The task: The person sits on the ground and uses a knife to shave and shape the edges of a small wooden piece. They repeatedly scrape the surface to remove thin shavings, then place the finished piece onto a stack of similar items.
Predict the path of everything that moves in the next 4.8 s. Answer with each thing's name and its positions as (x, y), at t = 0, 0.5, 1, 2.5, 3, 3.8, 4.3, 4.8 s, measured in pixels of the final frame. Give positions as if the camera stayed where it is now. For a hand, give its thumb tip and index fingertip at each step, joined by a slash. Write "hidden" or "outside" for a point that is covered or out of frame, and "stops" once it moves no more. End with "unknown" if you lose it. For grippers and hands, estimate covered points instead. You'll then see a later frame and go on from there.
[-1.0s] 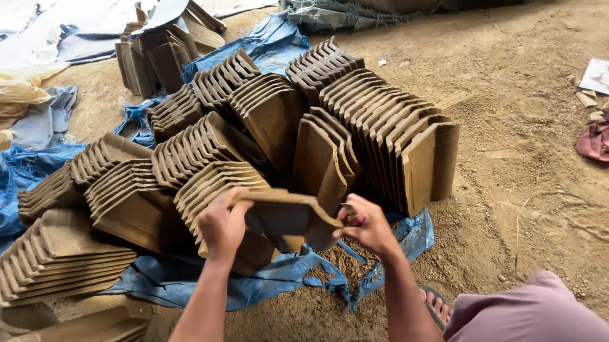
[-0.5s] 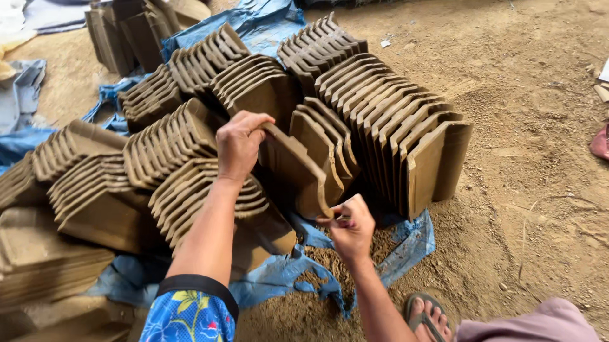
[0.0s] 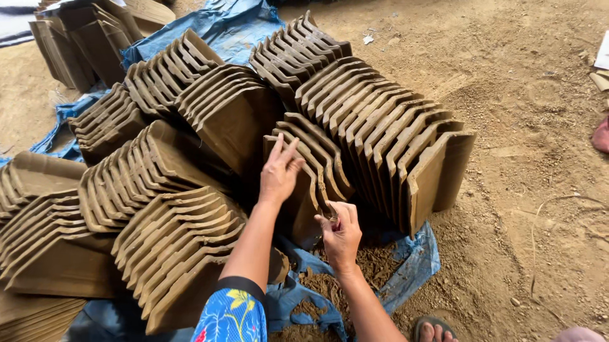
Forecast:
small knife with pink handle: (334, 221) hidden hidden outside outside outside outside outside
left hand: (303, 155)/(297, 139) (311, 162)/(307, 151) (263, 265)/(265, 243) outside outside outside outside/(265, 334) outside/(289, 337)
right hand: (316, 213)/(328, 204) (307, 204)/(329, 172) (322, 206)/(328, 210) outside outside outside outside outside

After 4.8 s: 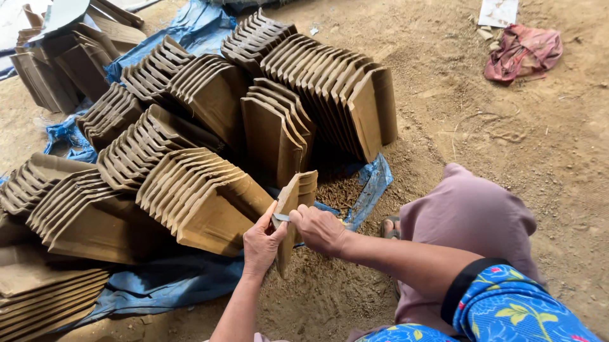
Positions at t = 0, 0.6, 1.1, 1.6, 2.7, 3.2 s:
small knife with pink handle: (286, 219) (287, 199) (297, 188) (307, 177) (300, 186) (282, 202)
left hand: (286, 223)/(273, 203) (280, 219)/(270, 200) (287, 221)/(276, 200) (299, 223)/(287, 202) (284, 229)/(275, 209) (271, 229)/(264, 210)
right hand: (300, 220)/(299, 221) (305, 200)/(300, 205) (312, 191)/(307, 192) (321, 184)/(318, 185) (298, 181)/(304, 202) (282, 201)/(289, 219)

